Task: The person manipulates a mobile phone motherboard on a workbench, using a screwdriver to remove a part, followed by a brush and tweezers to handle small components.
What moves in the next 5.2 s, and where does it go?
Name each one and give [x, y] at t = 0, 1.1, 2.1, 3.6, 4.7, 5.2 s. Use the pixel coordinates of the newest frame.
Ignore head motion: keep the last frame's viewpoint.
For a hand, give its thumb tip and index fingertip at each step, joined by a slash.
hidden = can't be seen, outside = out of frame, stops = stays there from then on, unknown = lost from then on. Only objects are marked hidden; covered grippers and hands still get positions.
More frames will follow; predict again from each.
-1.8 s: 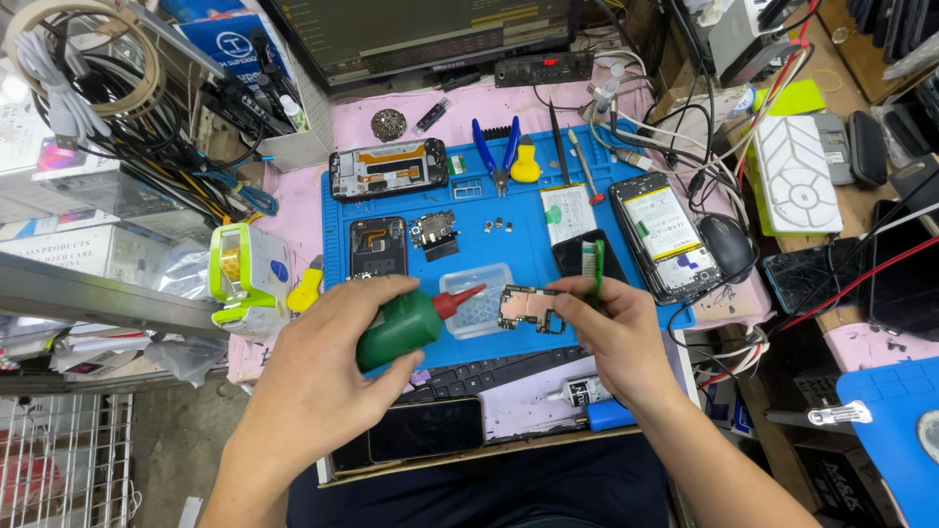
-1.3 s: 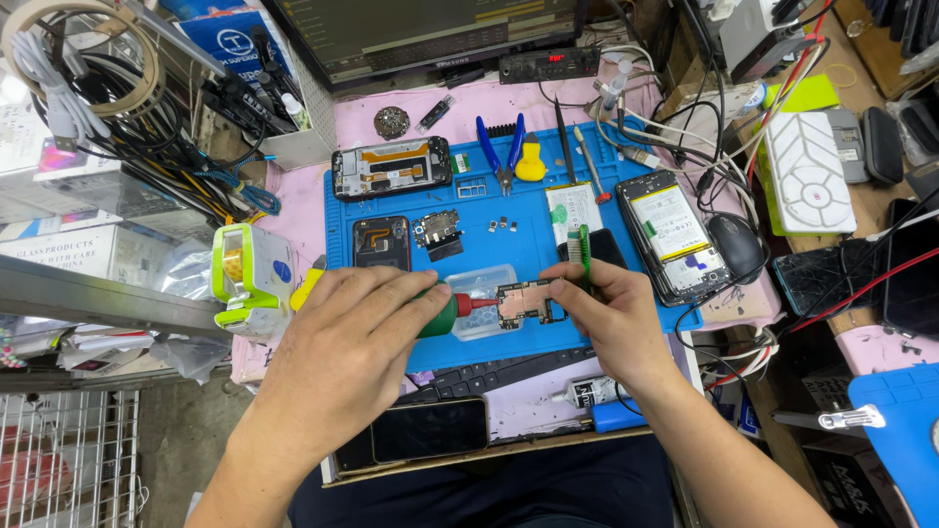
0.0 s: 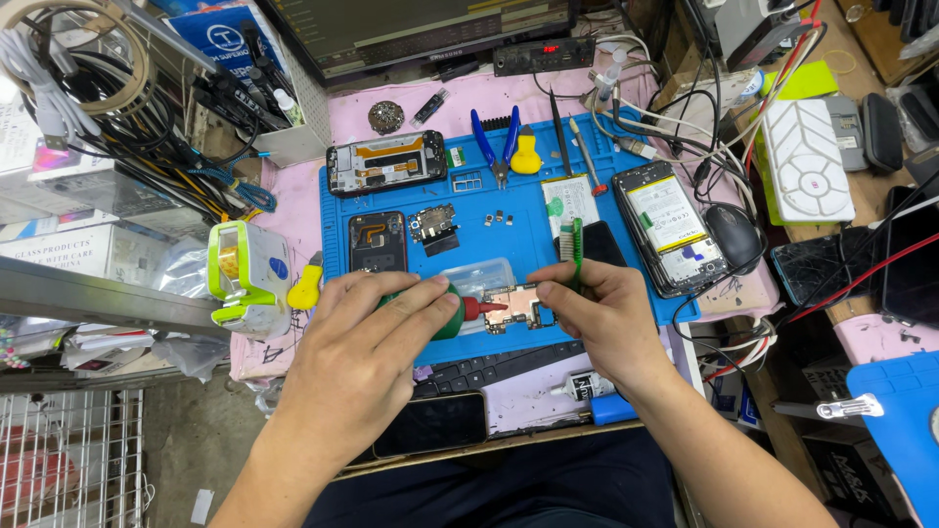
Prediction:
green squeeze bottle with red nozzle: [445, 317] [307, 274] [283, 220] stops
phone motherboard with copper shielding: [514, 307] [528, 298] [509, 296] [480, 375] [485, 384] [485, 371]
green cleaning brush: [574, 252] [591, 252] [571, 279] [517, 326] [519, 333] [521, 375]
left hand: [406, 350]/[448, 295] [340, 298]/[310, 231] [483, 353]/[480, 330] [479, 368]/[490, 359] [469, 376]/[485, 372] [467, 369]/[484, 359]
right hand: [545, 289]/[534, 281] [559, 283]/[549, 274] [540, 314]/[546, 302] [562, 321]/[511, 321] [569, 321]/[514, 326] [576, 371]/[526, 374]

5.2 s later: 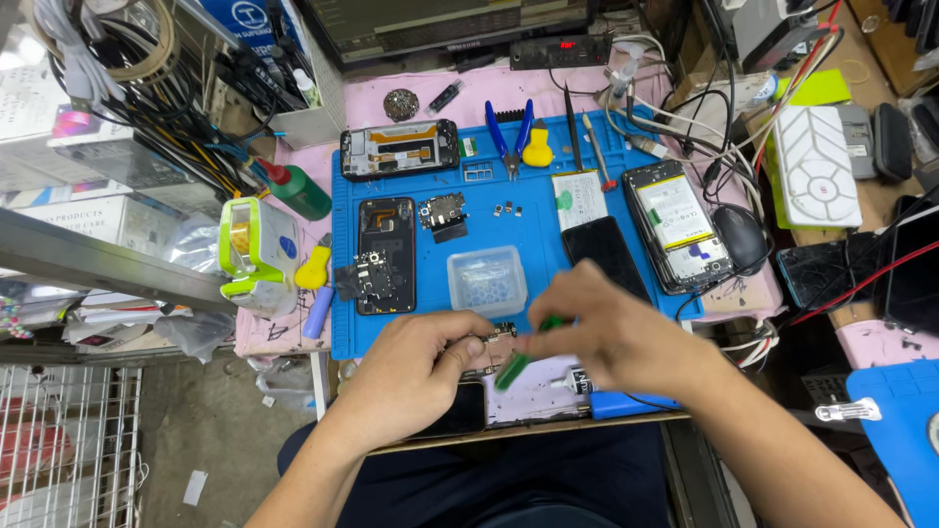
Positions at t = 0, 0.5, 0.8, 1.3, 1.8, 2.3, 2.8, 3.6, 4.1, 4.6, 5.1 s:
phone motherboard with copper shielding: [490, 349] [492, 338] [493, 340] [498, 346] [496, 353] [496, 346] [498, 359] [508, 340] [511, 339] [471, 344] [481, 362]
green cleaning brush: [525, 355] [523, 341] [546, 308] [531, 317] [514, 363] [592, 296] [581, 373] [605, 359] [605, 371] [544, 328] [503, 335]
left hand: [473, 346]/[489, 337] [483, 340]/[498, 331] [480, 335]/[491, 324] [487, 342]/[500, 333] [483, 355]/[497, 345] [484, 346]/[494, 331] [487, 363]/[497, 332] [495, 374]/[493, 335] [513, 379]/[507, 335] [471, 349]/[476, 333] [480, 363]/[487, 340]
right hand: [580, 354]/[531, 353] [581, 343]/[516, 335] [586, 302]/[542, 296] [585, 327]/[531, 312] [562, 362]/[510, 362] [572, 360]/[558, 275] [527, 389]/[514, 323] [532, 377]/[538, 310] [533, 386]/[551, 319] [540, 350]/[540, 316] [554, 339]/[509, 320]

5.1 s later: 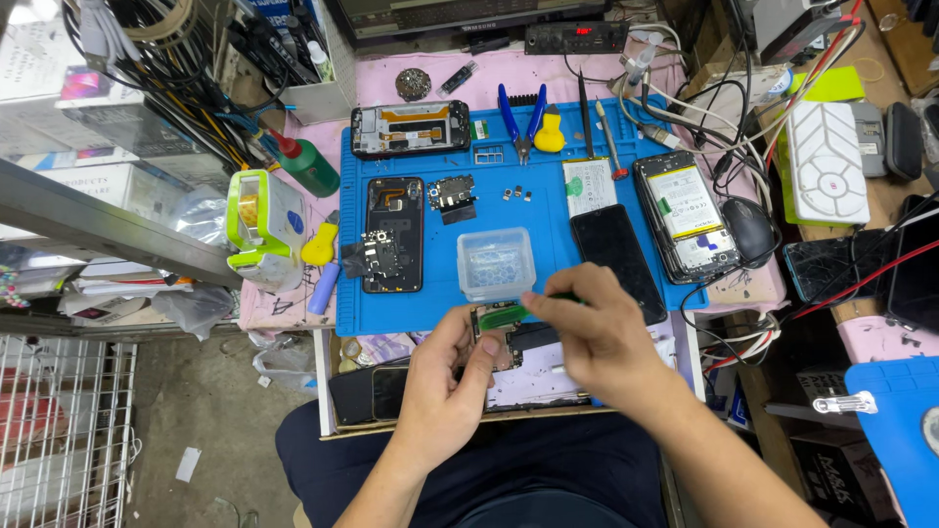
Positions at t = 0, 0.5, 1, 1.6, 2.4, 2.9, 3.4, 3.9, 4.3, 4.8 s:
phone motherboard with copper shielding: [494, 339] [487, 340] [480, 337] [494, 329] [531, 281] [511, 320] [517, 350] [532, 315] [534, 322] [537, 334]
green cleaning brush: [518, 312] [520, 308] [570, 290] [590, 342] [615, 328] [552, 412] [599, 357] [647, 341] [646, 350] [657, 366]
left hand: [494, 340]/[502, 317] [485, 346]/[492, 322] [480, 337]/[487, 332] [490, 336]/[497, 322] [459, 318]/[480, 332] [508, 345]/[506, 290] [506, 344]/[518, 301] [482, 345]/[487, 287] [507, 365]/[498, 293] [520, 380]/[505, 309]
right hand: [568, 319]/[525, 298] [569, 317]/[531, 293] [603, 292]/[582, 280] [539, 357]/[536, 328] [565, 305]/[569, 302] [548, 359]/[538, 343] [544, 336]/[534, 319] [577, 323]/[571, 312] [578, 330]/[574, 317] [585, 347]/[580, 333]

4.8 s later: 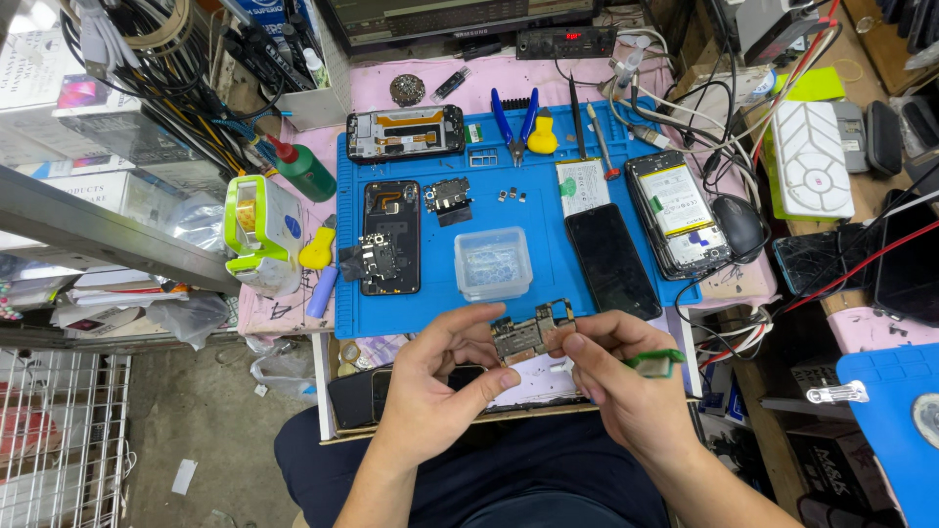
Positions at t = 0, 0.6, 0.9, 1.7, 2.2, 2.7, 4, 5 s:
phone motherboard with copper shielding: [533, 333] [572, 382] [583, 397] [565, 393] [556, 387] [555, 388] [561, 400] [558, 400]
green cleaning brush: [650, 362] [696, 437] [706, 447] [656, 455] [670, 454] [669, 443] [686, 451] [681, 464]
left hand: [517, 378]/[501, 308] [547, 420]/[541, 351] [561, 440]/[551, 362] [526, 370]/[524, 365] [504, 356]/[525, 359] [515, 364]/[523, 371] [508, 385]/[529, 388] [513, 386]/[525, 385]
right hand: [579, 345]/[575, 332] [612, 401]/[612, 347] [625, 421]/[621, 366] [597, 419]/[604, 364] [592, 410]/[593, 355] [591, 407]/[588, 355] [599, 419]/[594, 365] [600, 426]/[600, 367]

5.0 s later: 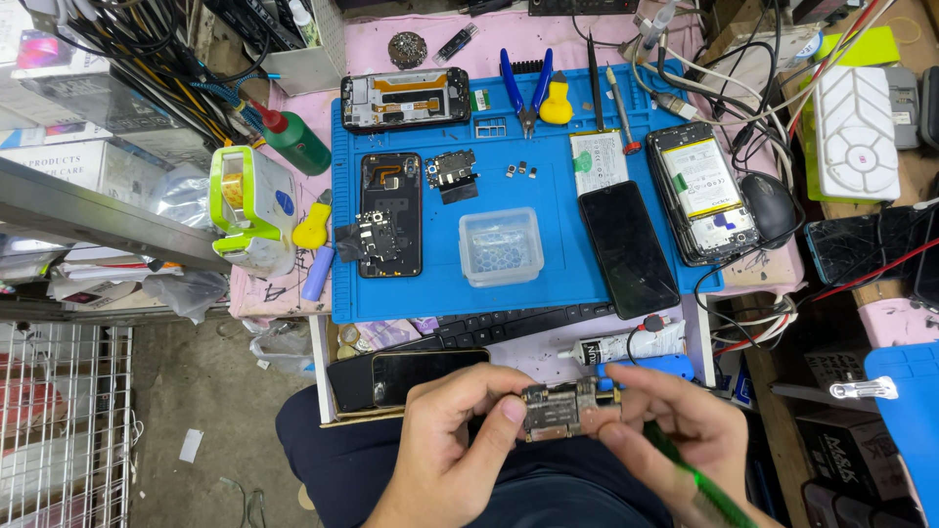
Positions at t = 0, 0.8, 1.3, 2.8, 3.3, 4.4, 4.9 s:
green squeeze bottle with red nozzle: [298, 142] [308, 115] [375, 182] [459, 329] [475, 324] [276, 148] [301, 135]
phone motherboard with copper shielding: [568, 409] [585, 338] [576, 334] [549, 348] [548, 351] [560, 336] [552, 330]
green cleaning brush: [700, 481] [695, 403] [678, 399] [654, 408] [655, 411] [664, 394] [656, 384]
left hand: [520, 398]/[533, 395] [326, 128]/[266, 105] [391, 211]/[367, 148] [438, 289]/[442, 273] [447, 292]/[447, 285] [299, 155]/[260, 113] [324, 145]/[278, 128]
right hand: [612, 434]/[615, 370] [621, 361]/[629, 305] [610, 358]/[616, 302] [582, 368]/[585, 311] [585, 373]/[584, 316] [593, 358]/[596, 305] [586, 354]/[589, 300]

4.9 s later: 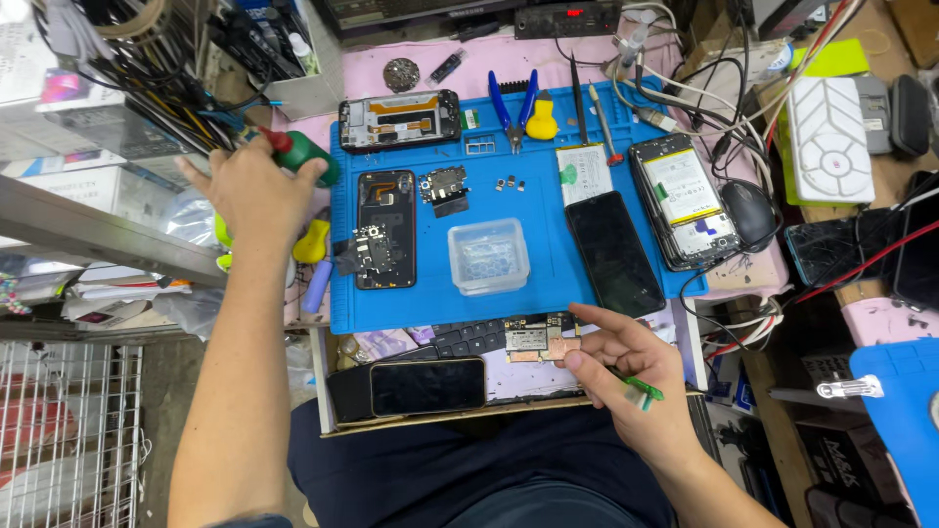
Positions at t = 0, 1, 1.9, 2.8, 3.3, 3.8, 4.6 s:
phone motherboard with copper shielding: [541, 337] [505, 346] [498, 373] [508, 377] [510, 371] [505, 377] [513, 383]
green cleaning brush: [641, 389] [588, 378] [547, 342] [545, 364] [555, 356] [557, 349] [538, 374]
left hand: [327, 167]/[285, 152] [503, 338]/[505, 320] [498, 354]/[507, 335] [502, 352]/[514, 333] [504, 353]/[516, 334] [503, 357]/[514, 338] [513, 358]/[527, 341]
right hand: [573, 360]/[577, 308] [558, 391]/[566, 322] [586, 325]/[566, 318] [583, 349]/[578, 348] [587, 341]/[584, 340] [598, 323]/[589, 322] [589, 355]/[575, 357]

